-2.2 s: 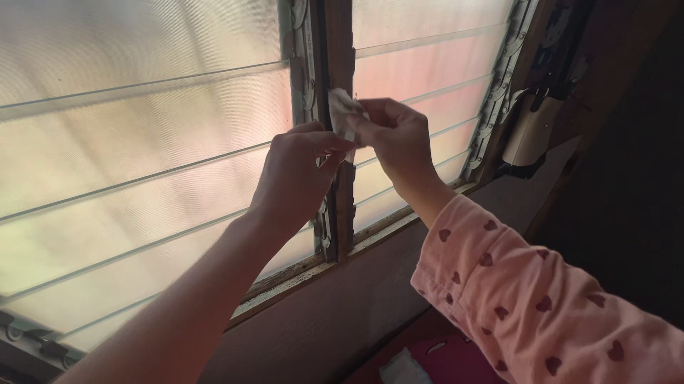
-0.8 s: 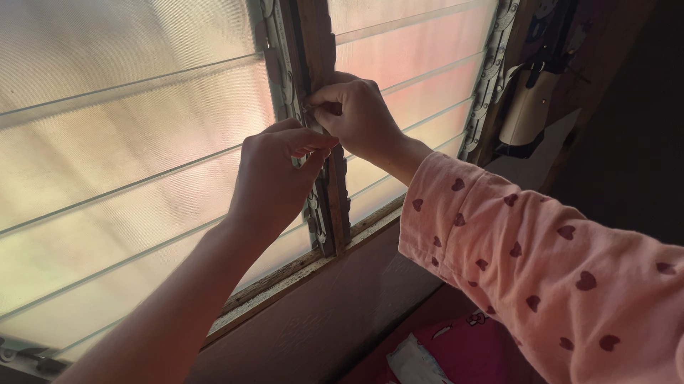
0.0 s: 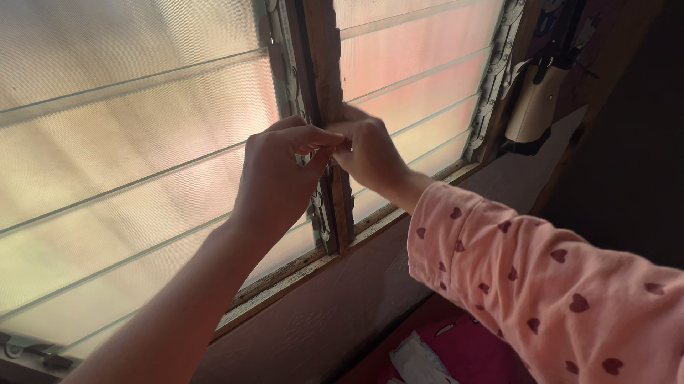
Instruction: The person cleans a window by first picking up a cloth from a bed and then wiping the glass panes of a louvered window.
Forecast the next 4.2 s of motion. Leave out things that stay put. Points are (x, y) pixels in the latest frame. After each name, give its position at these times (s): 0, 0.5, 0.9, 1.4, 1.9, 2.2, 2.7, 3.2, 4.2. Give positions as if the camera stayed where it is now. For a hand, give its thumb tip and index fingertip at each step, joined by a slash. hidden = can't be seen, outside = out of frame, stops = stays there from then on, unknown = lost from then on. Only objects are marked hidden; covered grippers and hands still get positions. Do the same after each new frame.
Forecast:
crumpled dirty white wipe: (329, 137) (335, 152) (337, 164) (306, 81) (332, 44) (335, 161) (368, 227) (330, 260) (336, 250)
right hand: (331, 145)/(321, 138) (331, 132)/(322, 123) (339, 151)/(327, 149) (311, 64)/(305, 64) (340, 26)/(337, 17) (336, 148)/(325, 137) (368, 221)/(372, 220) (337, 255)/(337, 254) (338, 250)/(336, 248)

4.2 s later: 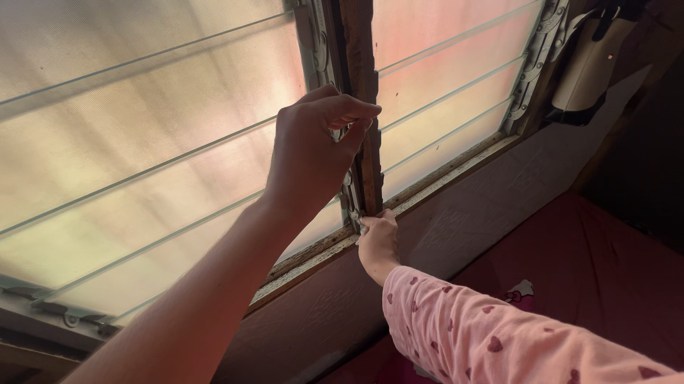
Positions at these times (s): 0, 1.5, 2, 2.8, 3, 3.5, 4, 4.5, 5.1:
crumpled dirty white wipe: (361, 226) (362, 219) (359, 212) (394, 231) (400, 228) (385, 234) (380, 221) (361, 223) (364, 228)
left hand: (364, 121)/(376, 111) (362, 125)/(373, 112) (362, 122)/(373, 112) (371, 141)/(349, 91) (369, 188)/(356, 171) (373, 209)/(375, 226) (355, 194)/(330, 189) (372, 120)/(374, 111) (360, 121)/(368, 105)
right hand: (363, 227)/(361, 225) (361, 217)/(367, 215) (362, 207)/(374, 206) (399, 235)/(392, 233) (409, 228)/(396, 226) (397, 227)/(391, 225) (386, 223)/(384, 221) (363, 223)/(369, 223) (364, 223)/(370, 226)

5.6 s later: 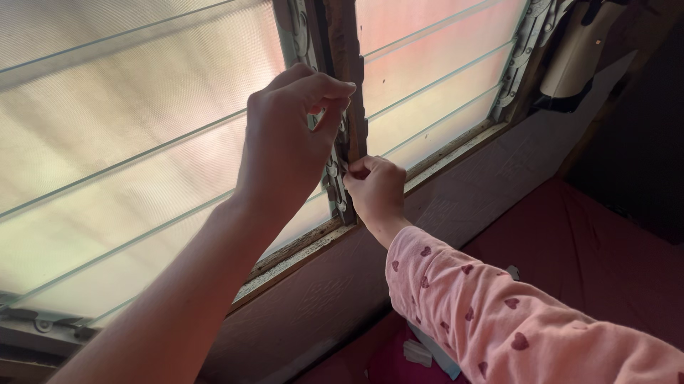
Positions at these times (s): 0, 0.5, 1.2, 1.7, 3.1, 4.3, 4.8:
crumpled dirty white wipe: (347, 176) (344, 175) (340, 162) (342, 169) (340, 153) (345, 170) (353, 196)
right hand: (346, 173)/(350, 171) (343, 171)/(343, 167) (340, 154)/(337, 148) (343, 160)/(336, 157) (339, 151)/(337, 134) (349, 166)/(367, 162) (355, 186)/(376, 179)

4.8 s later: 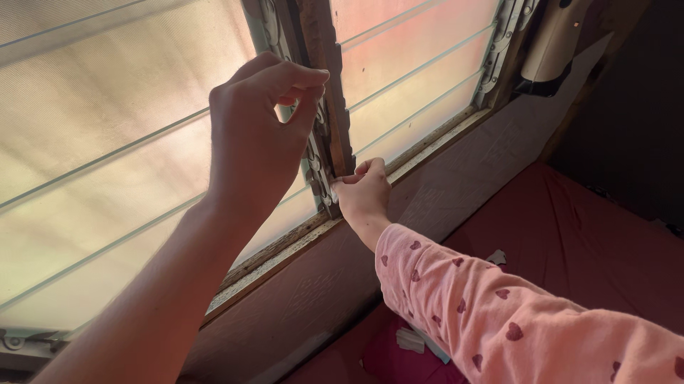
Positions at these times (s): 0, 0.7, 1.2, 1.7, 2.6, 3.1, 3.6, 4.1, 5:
crumpled dirty white wipe: (335, 190) (332, 187) (323, 165) (329, 217) (343, 229) (332, 222) (326, 222) (350, 244) (316, 267)
left hand: (317, 86)/(323, 75) (318, 86)/(323, 77) (317, 87)/(321, 75) (315, 86)/(321, 73) (311, 89)/(317, 73) (322, 91)/(327, 74) (319, 89)/(322, 72) (317, 90)/(317, 71) (291, 244)/(308, 258)
right hand: (336, 180)/(357, 172) (330, 174)/(360, 169) (326, 157)/(352, 154) (335, 211)/(351, 207) (351, 224)/(352, 224) (333, 218)/(334, 219) (338, 227)/(336, 219) (361, 252)/(368, 239) (341, 277)/(320, 276)

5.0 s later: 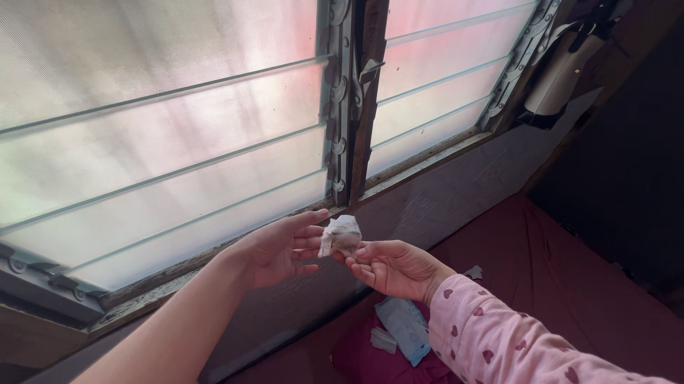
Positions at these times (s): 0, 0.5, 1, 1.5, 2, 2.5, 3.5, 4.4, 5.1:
crumpled dirty white wipe: (340, 236) (308, 285) hidden (333, 223) (315, 220) (326, 216) (277, 226) (185, 264) (221, 264)
left hand: (320, 212)/(329, 230) (321, 249)/(327, 240) (325, 276)/(342, 267) (268, 298)/(277, 291) (247, 314)/(250, 301) (245, 312)/(248, 301) (233, 318)/(236, 304) (171, 339)/(179, 327) outside/(85, 377)
right hand: (363, 247)/(341, 246) (348, 249)/(340, 251) (352, 242)/(345, 238) (351, 212)/(358, 208) (341, 211)/(343, 210) (350, 208)/(353, 207) (304, 224)/(308, 225) (235, 257)/(241, 258) (144, 340)/(132, 336)

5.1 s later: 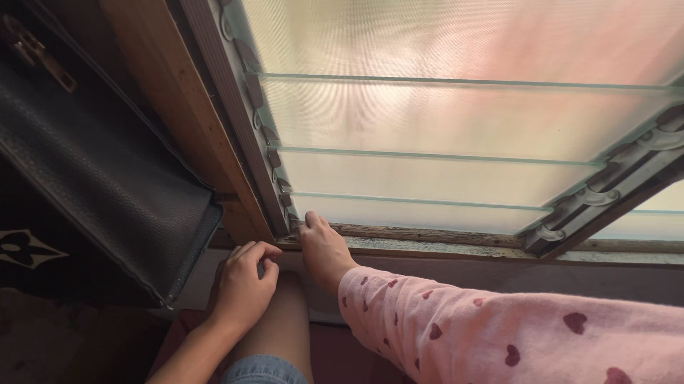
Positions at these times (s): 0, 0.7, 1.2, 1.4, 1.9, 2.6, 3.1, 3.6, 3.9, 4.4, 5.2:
crumpled dirty white wipe: (490, 250) (583, 288) hidden outside outside outside outside outside outside outside hidden
left hand: (269, 261)/(274, 255) (354, 258)/(359, 255) (485, 280)/(490, 268) (489, 286)/(493, 275) (508, 298)/(501, 289) (506, 322)/(499, 314) (522, 336)/(516, 328) (537, 297)/(527, 289) (604, 223)/(596, 245) outside outside
right hand: (310, 248)/(303, 239) (500, 238)/(498, 234) (622, 306)/(600, 293) (573, 324)/(553, 321) (558, 320)/(551, 324) (613, 276)/(610, 278) outside outside outside outside outside

